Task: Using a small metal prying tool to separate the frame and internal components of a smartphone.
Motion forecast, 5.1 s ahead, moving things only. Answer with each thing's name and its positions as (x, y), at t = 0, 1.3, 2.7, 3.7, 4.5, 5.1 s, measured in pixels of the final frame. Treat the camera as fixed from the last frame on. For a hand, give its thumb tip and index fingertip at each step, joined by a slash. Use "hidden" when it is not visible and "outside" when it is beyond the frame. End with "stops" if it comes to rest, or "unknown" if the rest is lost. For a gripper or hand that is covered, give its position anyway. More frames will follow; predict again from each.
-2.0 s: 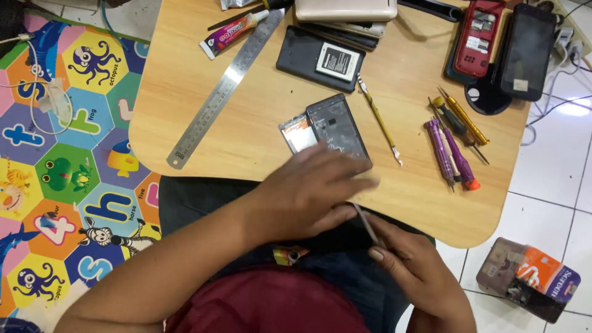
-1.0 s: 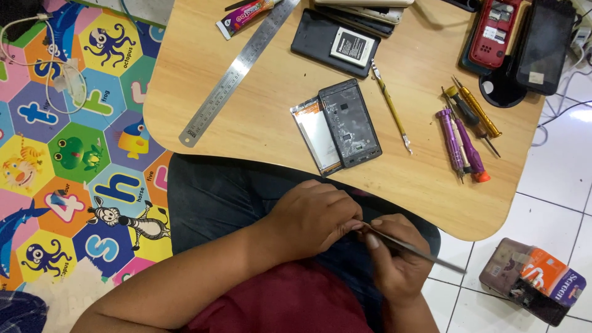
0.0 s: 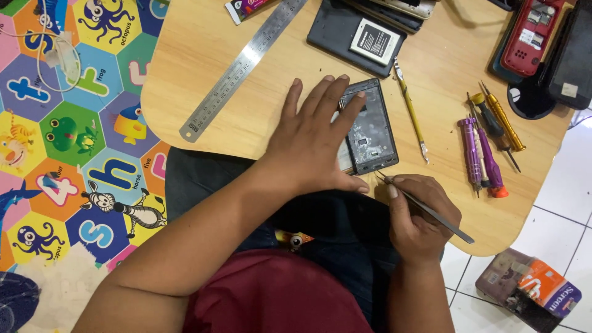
metal tweezers: (426, 208) (420, 175) (410, 164) (410, 235) (432, 191) (431, 213)
black smartphone frame: (368, 127) (365, 145) stops
left hand: (365, 194)/(359, 94) (358, 207)/(362, 114) (358, 200)/(359, 113) stops
right hand: (394, 184)/(394, 184) (381, 184)/(381, 185) (377, 185)/(379, 189) (384, 198)/(387, 201) (385, 186)/(387, 183) (385, 190)/(386, 188)

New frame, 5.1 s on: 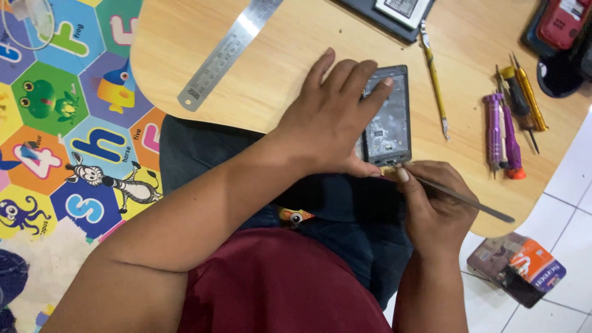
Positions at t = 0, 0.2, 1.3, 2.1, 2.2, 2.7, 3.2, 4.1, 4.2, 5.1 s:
metal tweezers: (453, 193) (453, 194) (450, 191) (473, 177) (456, 189) (500, 236) (499, 238) (428, 224) (417, 222) (406, 220)
left hand: (375, 174)/(386, 80) (374, 175)/(386, 80) (372, 184)/(386, 81) (374, 178)/(391, 83) (372, 172)/(395, 86) (400, 311)/(416, 256) outside (372, 154)/(382, 130) (373, 130)/(391, 95) (368, 168)/(418, 98)
right hand: (403, 168)/(405, 166) (401, 168)/(405, 166) (396, 168)/(400, 165) (422, 196)/(458, 146) (416, 214)/(499, 168) (523, 266)/(500, 246) (544, 263)/(520, 245) (414, 194)/(419, 202) (411, 195)/(411, 196) (398, 187)/(398, 195)

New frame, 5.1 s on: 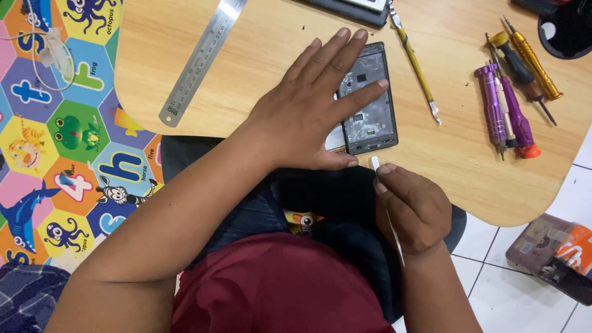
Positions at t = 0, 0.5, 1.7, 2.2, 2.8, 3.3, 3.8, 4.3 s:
metal tweezers: (389, 215) (385, 213) (421, 206) (434, 155) (514, 184) (469, 158) (455, 162) (469, 202)
black smartphone frame: (368, 99) (368, 104) (362, 107) (361, 106) (361, 112) (368, 110) (365, 109) (363, 102)
left hand: (351, 163)/(387, 82) (353, 165)/(386, 75) (350, 165)/(382, 77) (347, 165)/(381, 75) (349, 180)/(382, 67) (350, 168)/(399, 64) (353, 169)/(395, 81) (357, 163)/(394, 60)
right hand: (379, 179)/(379, 188) (376, 175)/(379, 193) (381, 169)/(396, 191) (380, 156)/(384, 160) (452, 179)/(476, 175) (459, 171)/(479, 124) (451, 182)/(445, 161) (481, 204)/(463, 184)

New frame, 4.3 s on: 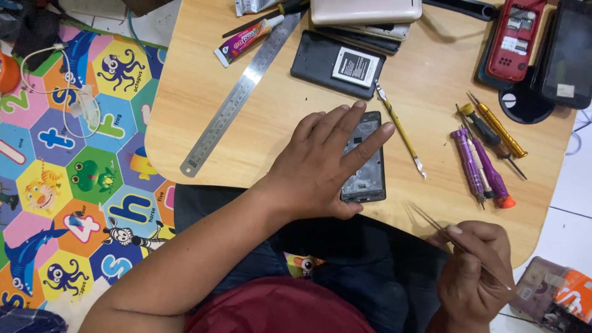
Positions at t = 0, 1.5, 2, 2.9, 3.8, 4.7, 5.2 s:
metal tweezers: (461, 247) (422, 241) (456, 236) (431, 245) (454, 241) (466, 243) (464, 242)
black smartphone frame: (363, 158) (359, 157) (361, 154) (360, 152) (378, 163) (374, 170) (368, 171)
silver phone display panel: (334, 179) (334, 179) (334, 179) (334, 179) (338, 192) (346, 202) (346, 202)
left hand: (358, 209)/(386, 128) (359, 212)/(375, 119) (370, 211)/(369, 118) (303, 121)/(309, 105) (376, 130)/(373, 141) (347, 177)/(342, 159) (350, 177)/(339, 164)
right hand: (471, 249)/(454, 230) (402, 228)/(409, 226) (433, 220)/(442, 220) (411, 228)/(408, 220) (429, 217)/(433, 219) (440, 224)/(438, 223) (440, 223)/(440, 225)

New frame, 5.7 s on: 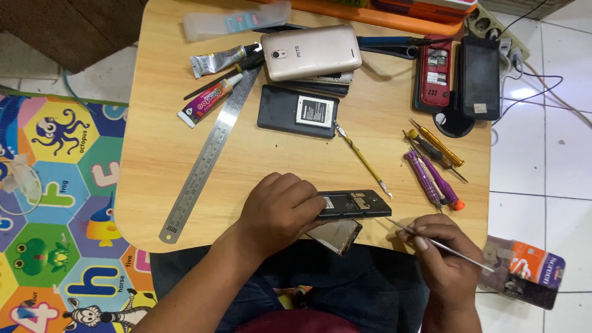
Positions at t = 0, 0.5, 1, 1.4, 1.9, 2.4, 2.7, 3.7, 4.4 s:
metal tweezers: (440, 246) (420, 269) (432, 273) (432, 270) (432, 273) (424, 280) (416, 281) (399, 326) (417, 266)
black smartphone frame: (346, 204) (349, 204) (353, 205) (356, 207) (357, 208) (358, 211) (359, 212) (346, 220) (350, 214)
left hand: (332, 209)/(317, 204) (336, 214)/(322, 202) (338, 218)/(325, 202) (340, 218)/(328, 203) (340, 222)/(328, 206) (337, 230)/(334, 209) (334, 245)/(336, 209) (338, 306)/(339, 280) (321, 238)/(322, 202)
right hand: (417, 239)/(419, 234) (397, 256)/(396, 245) (405, 248)/(412, 244) (404, 245)/(413, 242) (406, 246)/(413, 244) (398, 257)/(405, 253) (392, 261)/(398, 259) (380, 326)/(379, 322) (389, 256)/(391, 257)

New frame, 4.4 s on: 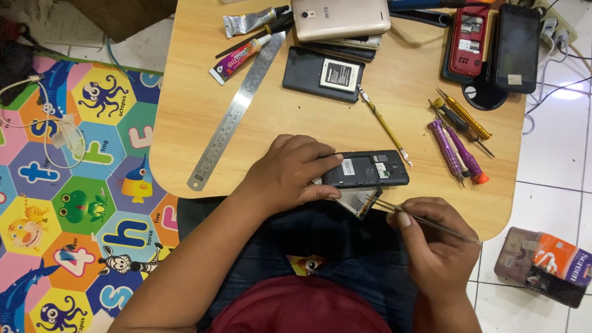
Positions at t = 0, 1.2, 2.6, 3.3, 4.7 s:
metal tweezers: (429, 223) (395, 207) (382, 196) (384, 158) (349, 191)
black smartphone frame: (365, 169) (356, 168) (354, 168) (353, 168) (372, 154)
silver phone display panel: (354, 197) (354, 197) (354, 197) (354, 197) (355, 129)
left hand: (336, 197)/(339, 161) (335, 199)/(337, 164) (335, 200)/(337, 160) (333, 198)/(339, 158) (349, 174)/(362, 102)
right hand: (402, 213)/(404, 213) (375, 204)/(377, 200) (365, 192)/(369, 194) (359, 179)/(359, 179) (361, 172)/(367, 173)

